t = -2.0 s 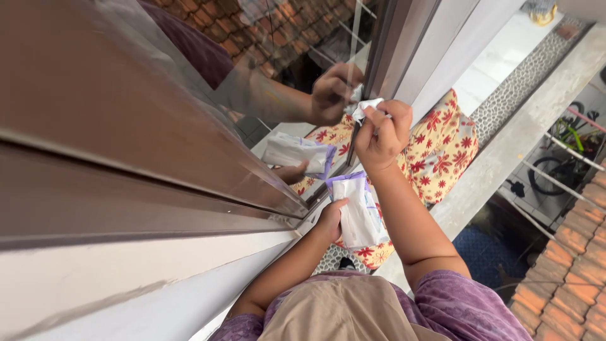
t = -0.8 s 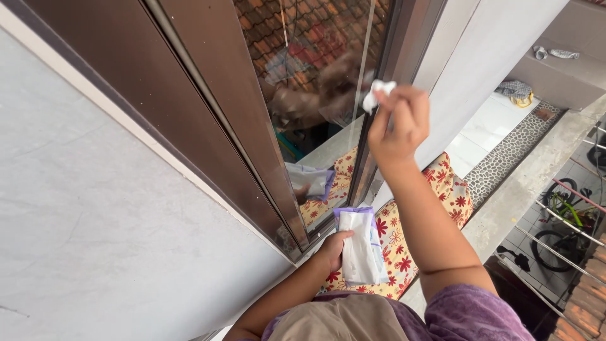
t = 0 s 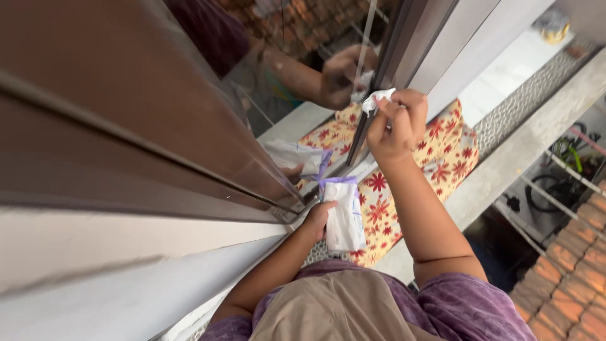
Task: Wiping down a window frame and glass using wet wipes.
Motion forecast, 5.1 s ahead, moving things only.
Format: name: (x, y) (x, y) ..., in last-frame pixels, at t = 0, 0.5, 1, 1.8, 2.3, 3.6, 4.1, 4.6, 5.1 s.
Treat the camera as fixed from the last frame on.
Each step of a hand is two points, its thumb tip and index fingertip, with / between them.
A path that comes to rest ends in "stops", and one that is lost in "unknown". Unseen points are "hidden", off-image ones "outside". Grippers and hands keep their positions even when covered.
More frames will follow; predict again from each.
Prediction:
purple and white wet wipes pack with a loose white sheet: (343, 214) (341, 228) (347, 230) (351, 234) (354, 230) (369, 228) (372, 219) (371, 227) (377, 232)
crumpled soiled wet wipe: (378, 99) (366, 151) (377, 140) (363, 163) (383, 151) hidden hidden (412, 193) (397, 191)
left hand: (336, 202)/(346, 204) (335, 215)/(345, 217) (340, 216)/(349, 218) (350, 223)/(345, 226) (353, 223)/(355, 221) (353, 215)/(365, 208) (353, 208)/(370, 205) (355, 214)/(370, 211) (367, 217)/(380, 213)
right hand: (385, 97)/(381, 100) (371, 152)/(371, 154) (380, 140)/(379, 141) (363, 165)/(364, 160) (381, 151)/(386, 143) (368, 220)/(363, 205) (377, 221)/(371, 210) (405, 193)/(402, 191) (394, 203)/(385, 193)

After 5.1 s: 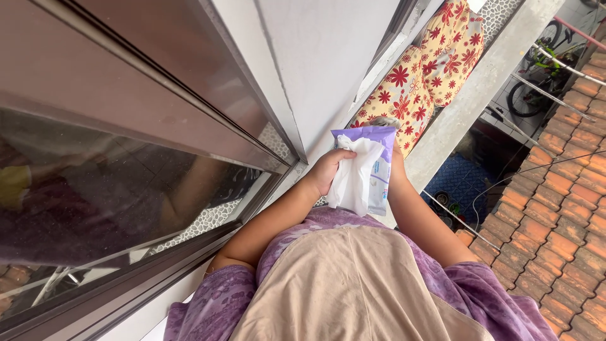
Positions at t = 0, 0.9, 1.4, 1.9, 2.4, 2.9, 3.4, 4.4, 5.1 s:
purple and white wet wipes pack with a loose white sheet: (363, 169) (362, 145) (365, 137) (364, 144) (368, 141) (370, 142) (368, 136) (365, 146) (364, 158)
crumpled soiled wet wipe: (383, 123) (410, 136) (397, 141) (383, 147) (391, 159) (389, 147) (384, 142) (424, 152) (455, 153)
white wet wipe sheet: hidden hidden hidden hidden hidden hidden hidden (388, 141) (416, 152)
left hand: (352, 153)/(366, 149) (345, 137)/(361, 134) (357, 139)/(364, 129) (351, 138)/(362, 132) (359, 141)/(366, 131) (365, 150)/(372, 144) (363, 151)/(370, 138) (353, 147)/(360, 138) (361, 148)/(364, 143)
right hand: (380, 136)/(371, 127) (404, 137)/(395, 134) (350, 173)/(348, 156) (367, 143)/(368, 134) (371, 158)/(374, 156) (373, 142)/(379, 141) (370, 141)/(376, 139) (426, 142)/(422, 145) (460, 127)/(452, 130)

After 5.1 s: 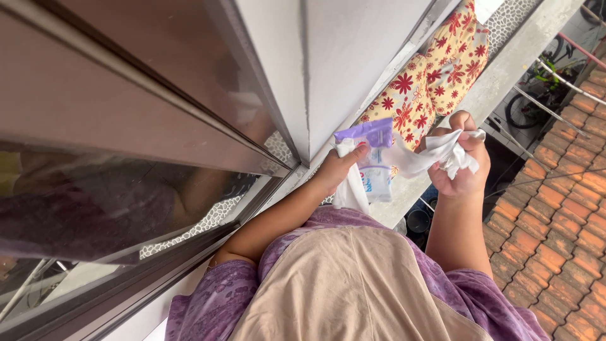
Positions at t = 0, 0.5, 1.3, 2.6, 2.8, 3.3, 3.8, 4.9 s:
purple and white wet wipes pack with a loose white sheet: (367, 161) (354, 170) (366, 167) (317, 166) (316, 177) (320, 174) (325, 182) (333, 179)
crumpled soiled wet wipe: (460, 159) (467, 116) (379, 140) hidden hidden hidden hidden hidden
white wet wipe sheet: (421, 156) (424, 124) (385, 117) (339, 115) (327, 100) (356, 66) (344, 78) (369, 79)
left hand: (365, 150)/(367, 146) (348, 166)/(351, 157) (344, 143)/(360, 135) (312, 159)/(311, 150) (311, 159)/(311, 150) (316, 160)/(318, 157) (317, 159)/(320, 154) (327, 158)/(329, 158)
right hand: (467, 133)/(458, 137) (478, 102)/(468, 99) (365, 146)/(380, 123) (353, 135)/(350, 119) (308, 146)/(309, 109) (315, 139)/(322, 82) (319, 153)/(326, 82) (338, 145)/(346, 84)

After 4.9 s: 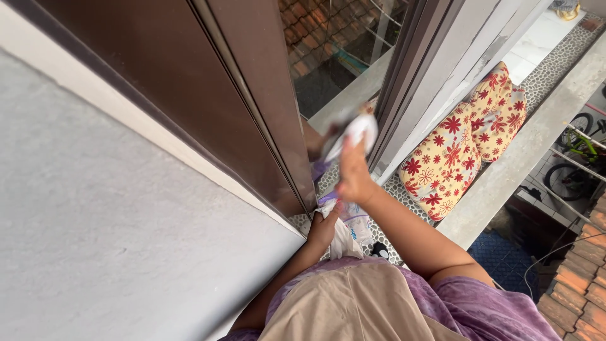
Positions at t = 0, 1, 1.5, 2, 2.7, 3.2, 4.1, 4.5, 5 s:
purple and white wet wipes pack with a loose white sheet: (348, 225) (349, 223) (348, 217) (349, 227) (353, 220) (345, 225) (341, 199) (348, 207) (353, 220)
white wet wipe sheet: (360, 133) (360, 101) (333, 83) (333, 138) (314, 162) (298, 196) (315, 172) (320, 170) (329, 162)
left hand: (339, 206)/(343, 205) (342, 208)/(344, 205) (340, 208)/(343, 203) (341, 203)/(339, 193) (314, 212)/(296, 214) (322, 205)/(328, 193) (318, 208)/(313, 171) (313, 234)/(306, 180) (323, 218)/(322, 178)
right hand: (340, 192)/(341, 139) (350, 181)/(352, 96) (337, 184)/(317, 84) (324, 215)/(312, 145) (306, 224)/(300, 188) (297, 235)/(279, 212) (311, 232)/(300, 182) (320, 234)/(309, 182) (327, 216)/(318, 172)

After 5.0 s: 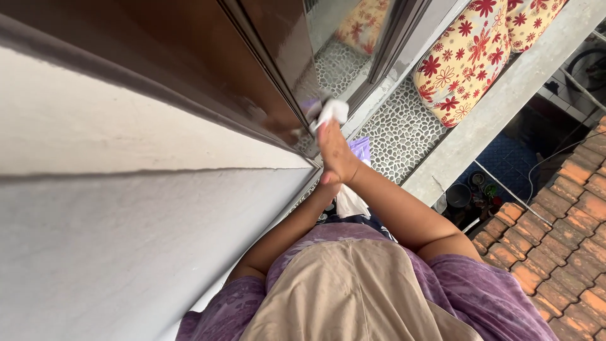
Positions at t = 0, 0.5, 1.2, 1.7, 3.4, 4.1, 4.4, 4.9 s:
purple and white wet wipes pack with a loose white sheet: (355, 178) (354, 181) (347, 181) (344, 179) (357, 165) (355, 162) (355, 164) (349, 158)
white wet wipe sheet: (331, 113) (341, 97) (376, 84) (385, 80) outside outside outside (404, 26)
left hand: (323, 175)/(323, 128) (346, 170)/(344, 165) (344, 164)/(345, 162) (342, 160)/(345, 159) (349, 154)/(351, 146) (348, 149)/(350, 143) (347, 151)/(350, 144) (341, 150)/(342, 142)
right hand: (326, 176)/(317, 123) (331, 158)/(332, 103) (370, 103)/(371, 78) (354, 107)/(373, 77) (355, 74)/outside (366, 22)/outside outside (336, 111)/(368, 12)

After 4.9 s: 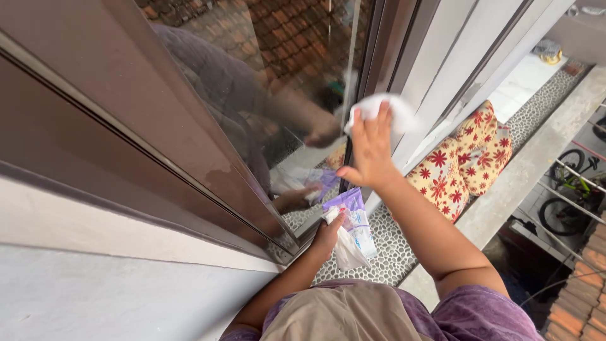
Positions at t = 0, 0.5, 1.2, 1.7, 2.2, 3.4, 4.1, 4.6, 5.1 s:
purple and white wet wipes pack with a loose white sheet: (350, 225) (351, 232) (348, 254) (352, 263) (351, 266) (354, 258) (351, 268) (355, 259) (354, 256)
white wet wipe sheet: (384, 114) (413, 70) (395, 158) (388, 173) (383, 170) (333, 206) (320, 225) (314, 220) (334, 204)
left hand: (343, 217)/(344, 211) (343, 220)/(344, 215) (340, 243)/(342, 240) (346, 250)/(347, 248) (345, 252)/(346, 249) (342, 247)/(344, 251) (341, 243)/(344, 236) (341, 243)/(345, 237) (344, 236)/(342, 227)
right hand: (339, 171)/(360, 105) (355, 149)/(379, 77) (370, 186)/(379, 162) (393, 180)/(381, 169) (387, 178)/(376, 167) (346, 219)/(332, 208) (322, 228)/(321, 222) (325, 232)/(311, 224) (329, 213)/(330, 199)

